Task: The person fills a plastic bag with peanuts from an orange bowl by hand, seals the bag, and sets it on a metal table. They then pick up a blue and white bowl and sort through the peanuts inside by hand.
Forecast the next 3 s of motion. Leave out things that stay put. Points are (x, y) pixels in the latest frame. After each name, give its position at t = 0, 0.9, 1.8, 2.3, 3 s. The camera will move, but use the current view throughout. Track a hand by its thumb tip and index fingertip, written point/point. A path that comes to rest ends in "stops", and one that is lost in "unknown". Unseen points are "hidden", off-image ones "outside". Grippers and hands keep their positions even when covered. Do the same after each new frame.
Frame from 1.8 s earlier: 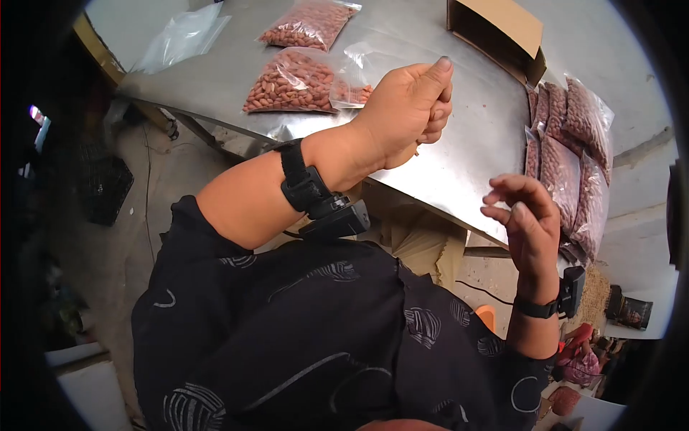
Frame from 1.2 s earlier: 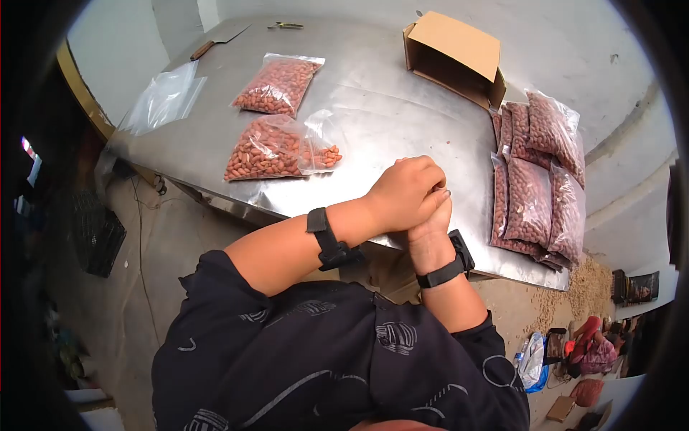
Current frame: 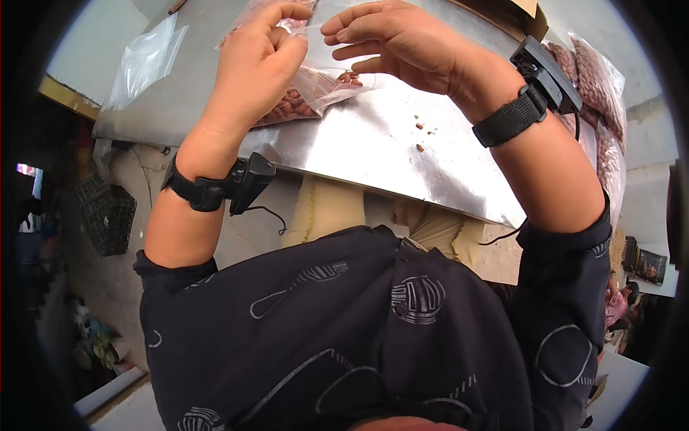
clear zip bag of peanuts: (296, 97) (271, 90) (271, 90) (271, 90) (400, 43)
left hand: (304, 34)/(309, 14) (367, 174)/(375, 161) (318, 129)/(311, 107) (353, 132)/(362, 94) outside
right hand: (339, 34)/(329, 40) (421, 131)/(419, 127) (421, 149)/(421, 147) (345, 32)/(341, 17) outside

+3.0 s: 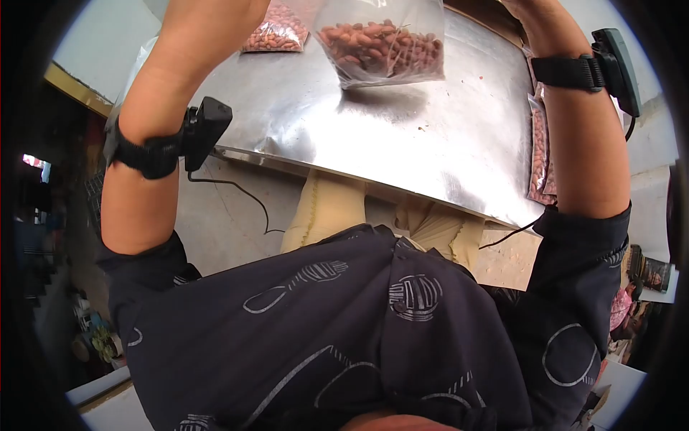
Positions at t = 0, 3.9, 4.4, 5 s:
clear zip bag of peanuts: (380, 43) hidden hidden (388, 72)

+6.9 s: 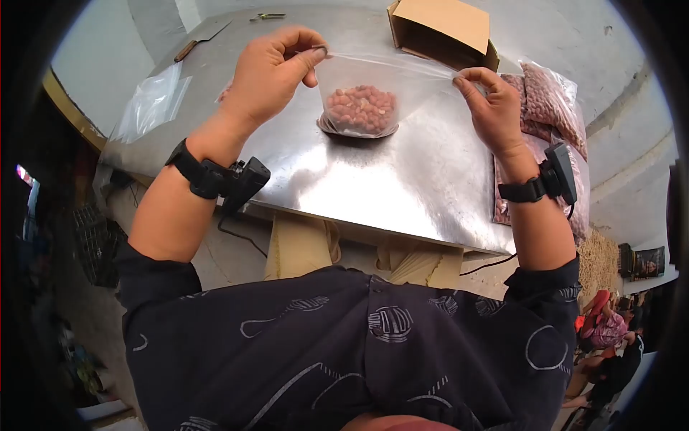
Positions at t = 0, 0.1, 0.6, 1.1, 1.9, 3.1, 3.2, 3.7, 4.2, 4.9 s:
clear zip bag of peanuts: (363, 103) (371, 100) (382, 143) (390, 147) (385, 152) (381, 150) stops
left hand: (322, 53)/(327, 49) (321, 33)/(325, 30) (430, 66)/(434, 39) (445, 86)/(437, 72) (439, 89)/(433, 76) (419, 90)/(419, 77) (419, 90)/(418, 79) (400, 91)/(399, 72) (393, 90)/(389, 76) (365, 87)/(368, 65)
right hand: (456, 81)/(459, 78) (470, 66)/(470, 63) (463, 79)/(458, 79) (460, 90)/(457, 86) (457, 93)/(456, 93) (437, 100)/(439, 95) (437, 100)/(439, 96) (442, 100)/(441, 90) (445, 103)/(444, 92) (452, 108)/(453, 95)

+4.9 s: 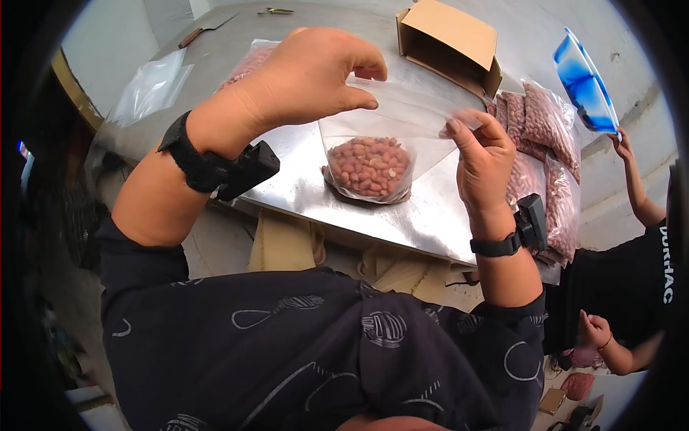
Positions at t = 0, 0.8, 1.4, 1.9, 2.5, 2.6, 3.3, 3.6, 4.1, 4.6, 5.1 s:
clear zip bag of peanuts: (371, 158) (365, 152) (364, 150) (351, 155) (349, 157) (350, 157) (352, 157) (354, 156) (360, 154) (365, 153) (337, 151)
left hand: (367, 94)/(373, 73) (324, 83)/(333, 81) (327, 84)/(330, 82) (329, 83)/(340, 75) (325, 84)/(328, 79) (324, 83)/(327, 78) (351, 87)/(351, 87) (347, 87)/(346, 86) (344, 85)/(343, 86) (345, 84)/(344, 86) (318, 64)/(316, 62)
right hand: (451, 124)/(454, 111) (456, 121)/(459, 112) (457, 122)/(459, 114) (344, 85)/(353, 69) (342, 80)/(343, 74) (350, 81)/(350, 75) (375, 90)/(374, 83) (404, 99)/(403, 92) (458, 117)/(461, 115) (479, 131)/(477, 114) (430, 116)/(436, 110)

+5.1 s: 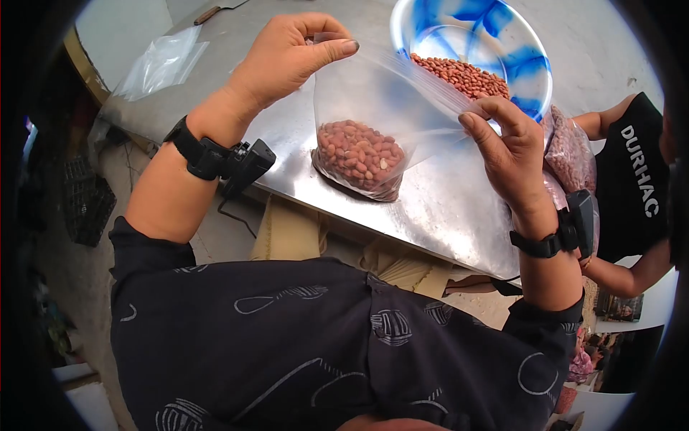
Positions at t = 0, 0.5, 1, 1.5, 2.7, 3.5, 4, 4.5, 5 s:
clear zip bag of peanuts: (364, 142) (363, 153) (358, 145) (341, 142) (315, 142) (304, 75) (263, 75) (262, 49) (262, 49)
left hand: (353, 51)/(350, 49) (423, 97)/(422, 85) (392, 85)/(391, 75) (334, 73)/(332, 62) (313, 60)/(323, 62) (290, 63)/(264, 23) (253, 61)/(246, 35) (378, 194)/(400, 168) (273, 135)/(278, 115)
right hand: (462, 119)/(468, 113) (443, 106)/(447, 97) (444, 107)/(453, 107) (444, 113)/(453, 113) (446, 110)/(449, 106) (345, 88)/(336, 75) (383, 192)/(375, 160) (460, 220)/(464, 195) (468, 217)/(472, 201)

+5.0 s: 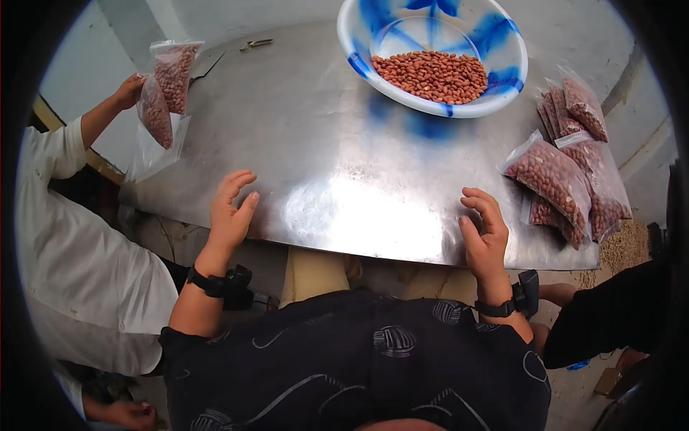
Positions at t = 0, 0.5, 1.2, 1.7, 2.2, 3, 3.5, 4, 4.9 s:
blue and white bowl of peanuts: (433, 54) (433, 54) (419, 85) (406, 128) (401, 123) (393, 116) (392, 116) (392, 116) (399, 121)
left hand: (254, 196)/(253, 177) (348, 81)/(329, 75) (383, 182)/(390, 139) (371, 225)/(378, 201) (367, 226)/(371, 205) (358, 217)/(362, 206) (360, 225)/(365, 207) (362, 224)/(365, 207) (365, 227)/(368, 206)
right hand: (464, 221)/(464, 203) (488, 116)/(488, 70) (427, 160)/(424, 153) (410, 222)/(401, 198) (429, 165)/(428, 146) (408, 161)/(406, 158) (394, 102)/(391, 95) (394, 101)/(391, 100) (412, 148)/(403, 129)

